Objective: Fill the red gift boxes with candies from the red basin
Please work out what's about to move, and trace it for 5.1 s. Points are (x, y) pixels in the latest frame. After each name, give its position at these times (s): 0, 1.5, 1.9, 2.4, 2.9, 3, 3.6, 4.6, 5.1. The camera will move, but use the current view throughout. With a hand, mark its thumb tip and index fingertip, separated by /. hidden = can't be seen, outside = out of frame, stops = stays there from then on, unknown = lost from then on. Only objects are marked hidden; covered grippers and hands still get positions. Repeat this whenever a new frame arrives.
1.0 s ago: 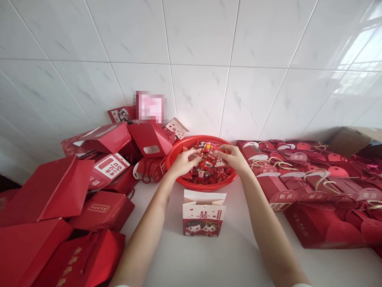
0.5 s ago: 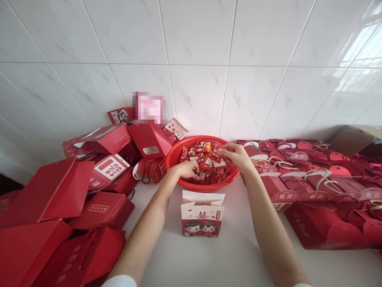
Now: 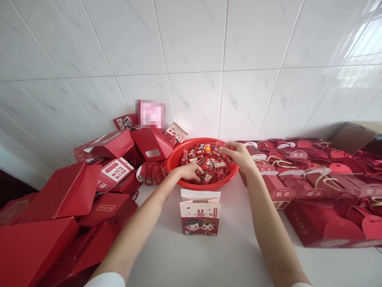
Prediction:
left hand: (199, 182)/(204, 178) (211, 160)/(211, 149) (208, 161)/(212, 164) (212, 165)/(211, 166) (209, 158)/(207, 160) (209, 158)/(207, 160) (207, 158)/(205, 157) (204, 156)/(205, 154) (203, 153)/(205, 156)
right hand: (218, 147)/(222, 151) (208, 146)/(214, 156) (209, 146)/(208, 155) (207, 150)/(204, 155) (206, 157)/(207, 151) (206, 157)/(205, 150) (207, 160)/(205, 152) (205, 151)/(207, 153) (202, 154)/(207, 151)

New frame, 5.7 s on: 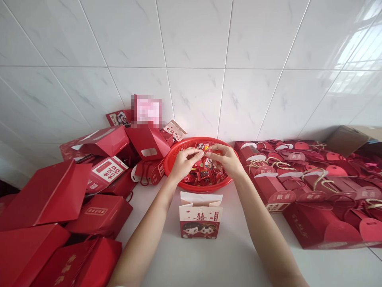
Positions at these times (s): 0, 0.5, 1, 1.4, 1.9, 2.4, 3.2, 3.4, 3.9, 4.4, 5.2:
red and white gift box with cartoon couple: (200, 218) (200, 218) (200, 218) (200, 218) (200, 218) (200, 218) (200, 215) (204, 213) (209, 210) stops
small bunch of red wrapped candies: (205, 153) (205, 151) (206, 151) (207, 150) (206, 151) (204, 148) (221, 153) (223, 156) (209, 177) (214, 178) hidden
left hand: (205, 153)/(207, 154) (203, 149)/(207, 151) (204, 149)/(206, 151) (202, 148)/(203, 148) (203, 150)/(204, 144) (205, 151)/(201, 137) (200, 194)/(196, 205) (196, 191)/(199, 196) (197, 204)/(209, 190) (198, 206)/(210, 187) (198, 207)/(212, 187)
right hand: (204, 152)/(210, 153) (206, 150)/(209, 150) (207, 148)/(209, 149) (213, 149)/(210, 146) (205, 151)/(206, 147) (203, 150)/(202, 149) (220, 146)/(219, 145) (219, 150)/(218, 149) (215, 183)/(208, 176) (212, 187)/(205, 185) (210, 181)/(204, 178)

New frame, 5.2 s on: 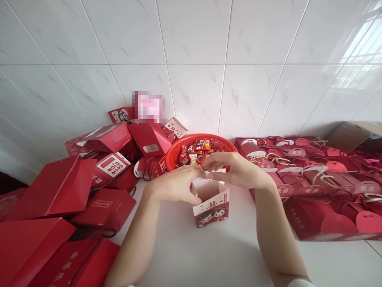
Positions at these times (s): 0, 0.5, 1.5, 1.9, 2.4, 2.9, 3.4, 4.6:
red and white gift box with cartoon couple: (211, 205) (215, 213) stops
dark red wrapped candy: hidden hidden (211, 172) (211, 168) (207, 161) (207, 152) (207, 153) (219, 154)
left hand: (198, 200)/(211, 182) (201, 165)/(205, 167) (204, 181)/(209, 176) (204, 182)/(210, 177) (207, 171)/(212, 164) (213, 163)/(214, 148) (213, 161)/(215, 150) (198, 174)/(201, 170)
right hand: (210, 174)/(203, 172) (221, 160)/(218, 158) (220, 163)/(217, 161) (220, 164)/(217, 161) (220, 163)/(217, 160) (217, 164)/(216, 164) (213, 158)/(213, 159) (219, 159)/(215, 155)

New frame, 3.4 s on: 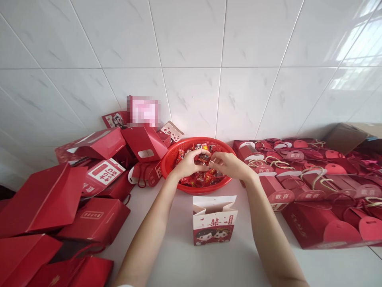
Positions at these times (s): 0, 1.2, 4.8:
dark red wrapped candy: (204, 159) (216, 159) hidden
left hand: (211, 167)/(212, 155) (195, 180)/(199, 175) (197, 170)/(201, 167)

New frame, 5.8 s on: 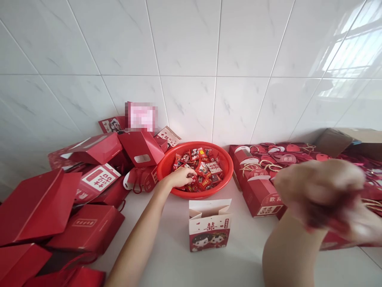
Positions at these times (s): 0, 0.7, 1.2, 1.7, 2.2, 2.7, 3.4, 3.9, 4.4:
red and white gift box with cartoon couple: (209, 227) (209, 227) (209, 227) (209, 227) (209, 223) (213, 235) (209, 230) (209, 230) (206, 221)
dark red wrapped candy: (331, 211) (230, 163) (226, 163) (225, 167) (224, 184) (230, 215) (215, 222) (208, 225) hidden
left hand: (192, 180)/(198, 177) (194, 172)/(200, 164) (194, 172)/(200, 165) (203, 201)/(204, 203) (208, 208)/(209, 216) (211, 254)/(220, 221) (206, 243)/(214, 218) (205, 244)/(209, 217) (196, 202)/(213, 207)
right hand: (358, 239)/(320, 207) (228, 172)/(229, 162) (228, 169)/(224, 162) (227, 174)/(223, 163) (228, 188)/(223, 181) (238, 216)/(226, 217) (221, 221)/(208, 225) (217, 218)/(217, 230) (226, 193)/(219, 182)

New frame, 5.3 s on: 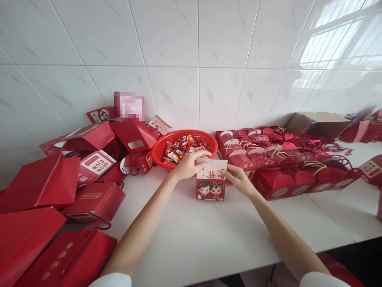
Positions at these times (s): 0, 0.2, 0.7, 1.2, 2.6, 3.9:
red and white gift box with cartoon couple: (211, 181) (212, 183) (213, 190) (210, 190) (296, 212) (218, 212)
left hand: (206, 165)/(213, 156) (207, 169)/(208, 156) (205, 175)/(206, 170) (203, 180)/(205, 177) (217, 193)/(214, 199) (209, 207)/(211, 209)
right hand: (220, 170)/(219, 174) (222, 174)/(222, 178) (222, 176)/(224, 181) (221, 178)/(219, 182) (343, 206)/(331, 199) (229, 203)/(231, 213)

